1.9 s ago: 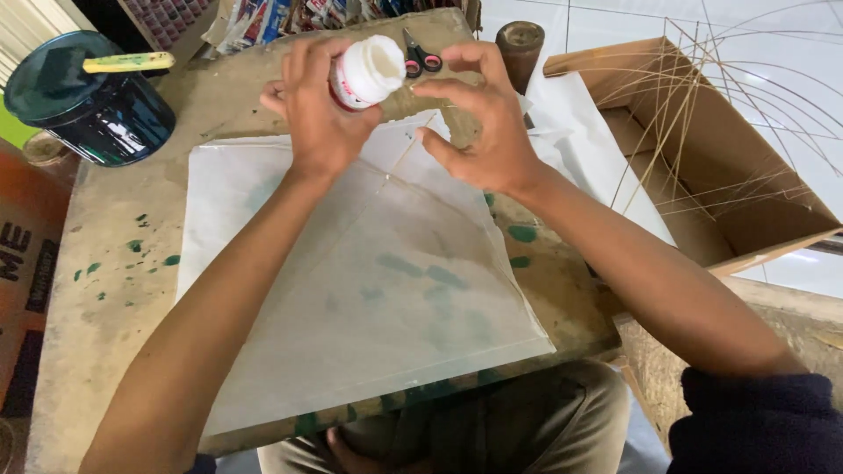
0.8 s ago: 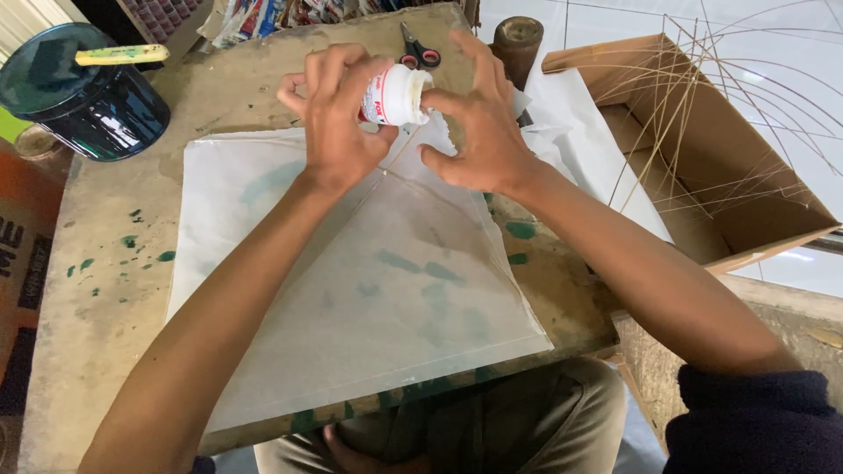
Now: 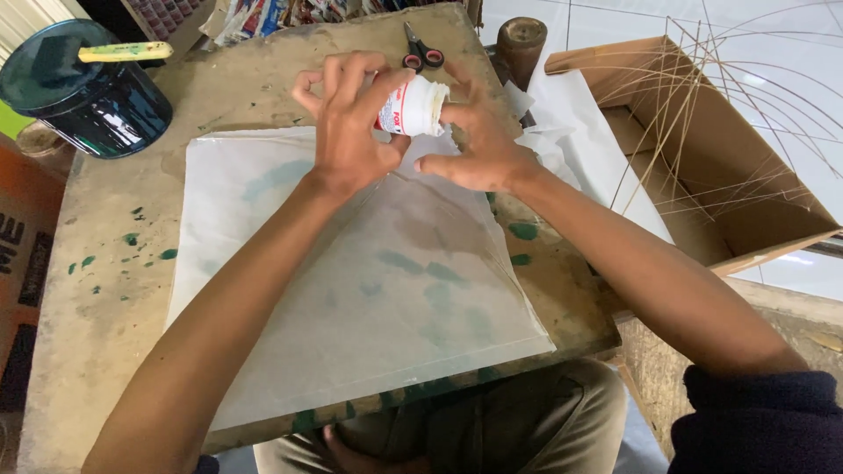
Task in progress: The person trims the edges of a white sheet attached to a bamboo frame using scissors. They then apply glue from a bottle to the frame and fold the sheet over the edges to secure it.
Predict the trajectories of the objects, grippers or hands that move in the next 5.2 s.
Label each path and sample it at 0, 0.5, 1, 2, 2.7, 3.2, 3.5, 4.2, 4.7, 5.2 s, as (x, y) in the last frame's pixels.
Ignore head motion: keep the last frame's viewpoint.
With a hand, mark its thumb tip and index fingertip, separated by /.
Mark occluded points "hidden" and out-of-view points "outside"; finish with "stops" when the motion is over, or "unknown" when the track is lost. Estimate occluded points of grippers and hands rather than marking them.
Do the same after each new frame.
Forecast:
white glue bottle with red label: (410, 105) (417, 107) (420, 109) (376, 90) (335, 78) (337, 87) stops
left hand: (396, 129)/(412, 78) (392, 125)/(423, 81) (395, 133)/(425, 85) (373, 125)/(373, 65) (358, 107)/(296, 48) (438, 173)/(459, 163) (434, 180)/(454, 168) stops
right hand: (418, 163)/(413, 128) (420, 166)/(411, 125) (417, 170)/(423, 97) (429, 166)/(412, 83) (476, 127)/(459, 101) (513, 170)/(472, 173) (509, 169)/(470, 171) (494, 171)/(464, 171) (502, 180)/(465, 174) (508, 189)/(467, 180)

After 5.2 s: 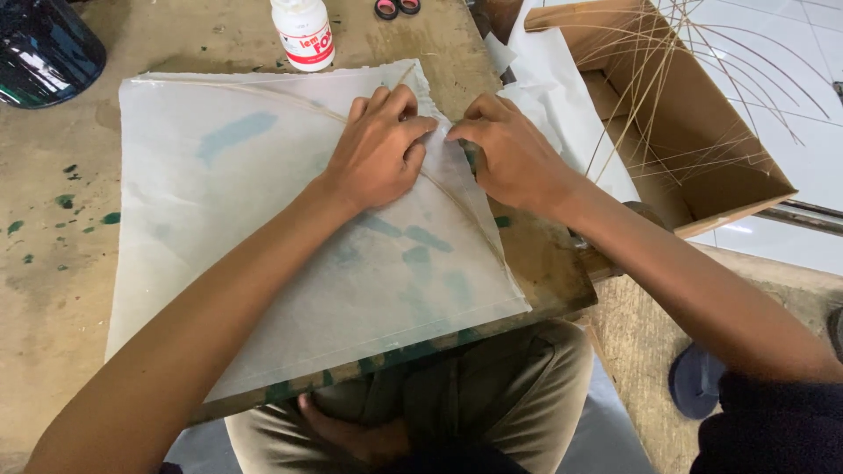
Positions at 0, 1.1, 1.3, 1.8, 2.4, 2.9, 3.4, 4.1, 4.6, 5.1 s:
white glue bottle with red label: (303, 30) (303, 30) (303, 30) (303, 30) (303, 30) (303, 30) (303, 30) (338, 18) (431, 32) (432, 31)
left hand: (414, 140)/(434, 130) (411, 139)/(432, 130) (411, 139)/(430, 135) (411, 140)/(431, 134) (411, 142)/(430, 131) (410, 134)/(426, 117) (416, 145)/(401, 148) (355, 54)/outside (401, 65)/outside (402, 62)/outside
right hand: (491, 149)/(448, 140) (502, 188)/(464, 184) (498, 180)/(481, 192) (495, 181)/(479, 190) (506, 182)/(466, 189) (483, 204)/(468, 148) (501, 183)/(486, 122) (425, 58)/outside (426, 85)/(414, 56) (430, 89)/(418, 60)

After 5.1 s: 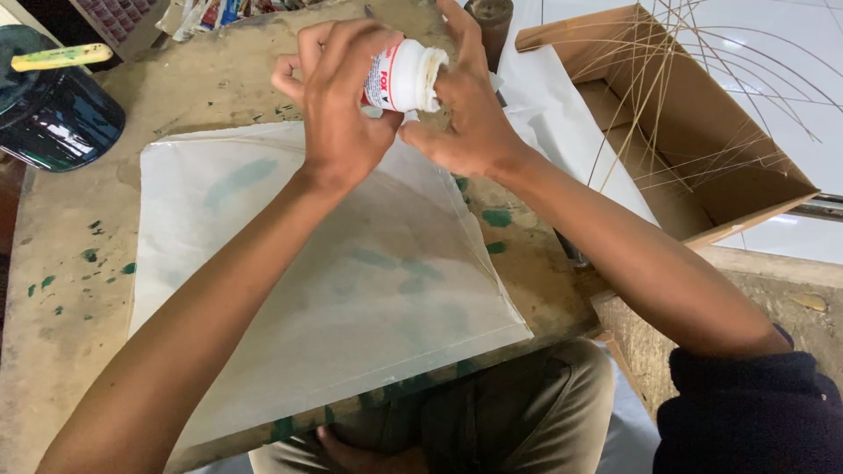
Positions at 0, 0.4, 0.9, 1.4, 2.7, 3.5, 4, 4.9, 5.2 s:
white glue bottle with red label: (403, 75) (322, 66) (291, 83) (291, 83) (291, 83) (291, 83) (291, 83) (296, 76) (317, 32)
left hand: (381, 103)/(399, 35) (337, 100)/(307, 44) (372, 141)/(369, 104) (447, 236)/(450, 231) (445, 232)/(444, 234) (440, 231)/(446, 221) (393, 200)/(395, 212) (328, 100)/(280, 79) (334, 60)/(310, 51)
right hand: (410, 126)/(396, 100) (437, 129)/(411, 71) (481, 177)/(456, 173) (502, 225)/(466, 223) (520, 244)/(493, 271) (510, 201)/(469, 182) (505, 167)/(470, 132) (406, 105)/(398, 61) (368, 72)/(351, 0)

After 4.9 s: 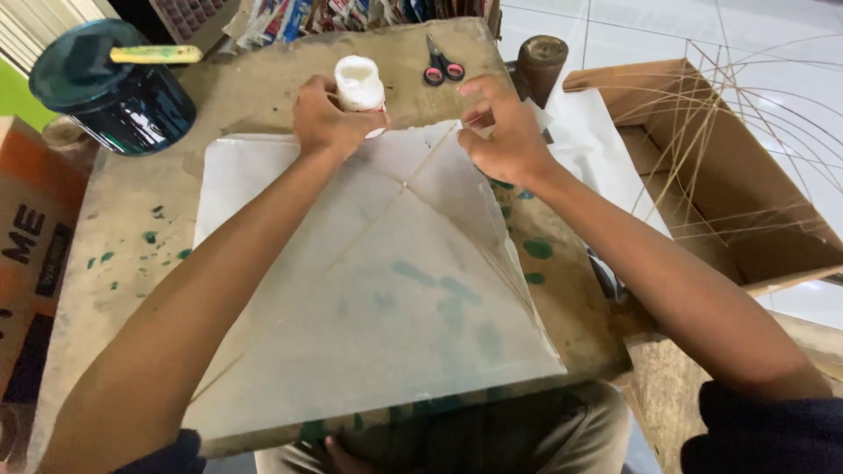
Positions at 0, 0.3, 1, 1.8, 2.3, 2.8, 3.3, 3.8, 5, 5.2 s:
white glue bottle with red label: (361, 95) (384, 57) stops
white kite sheet on bamboo frame: (366, 283) (366, 283) (370, 270) (327, 276) (270, 317) (267, 354) (278, 335) (288, 324) stops
left hand: (387, 119)/(346, 96) (396, 83)/(375, 73) (444, 126)/(436, 132) (356, 105)/(366, 100) (236, 140)/(243, 132) (277, 188)/(272, 136) (358, 178)/(367, 175) (359, 190)/(377, 177) (328, 212)/(320, 173) (317, 212)/(301, 174)
right hand: (463, 133)/(461, 92) (429, 99)/(423, 33) (452, 128)/(456, 68) (401, 124)/(415, 55) (359, 190)/(341, 98) (364, 178)/(361, 102) (413, 196)/(397, 138) (415, 193)/(399, 145) (427, 199)/(403, 144) (426, 198)/(404, 144)

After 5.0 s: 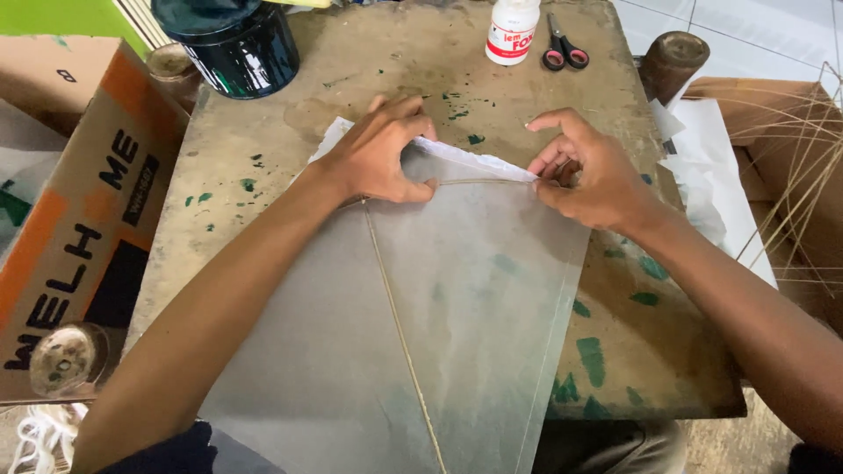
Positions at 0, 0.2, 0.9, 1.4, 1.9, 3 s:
left hand: (429, 189)/(430, 146) (418, 186)/(409, 144) (417, 187)/(393, 138) (411, 187)/(381, 138) (410, 191)/(380, 137) (554, 196)/(567, 194)
right hand: (543, 192)/(529, 129) (542, 191)/(530, 129) (543, 191)/(529, 133) (543, 190)/(528, 134) (564, 194)/(549, 131) (613, 203)/(587, 186)

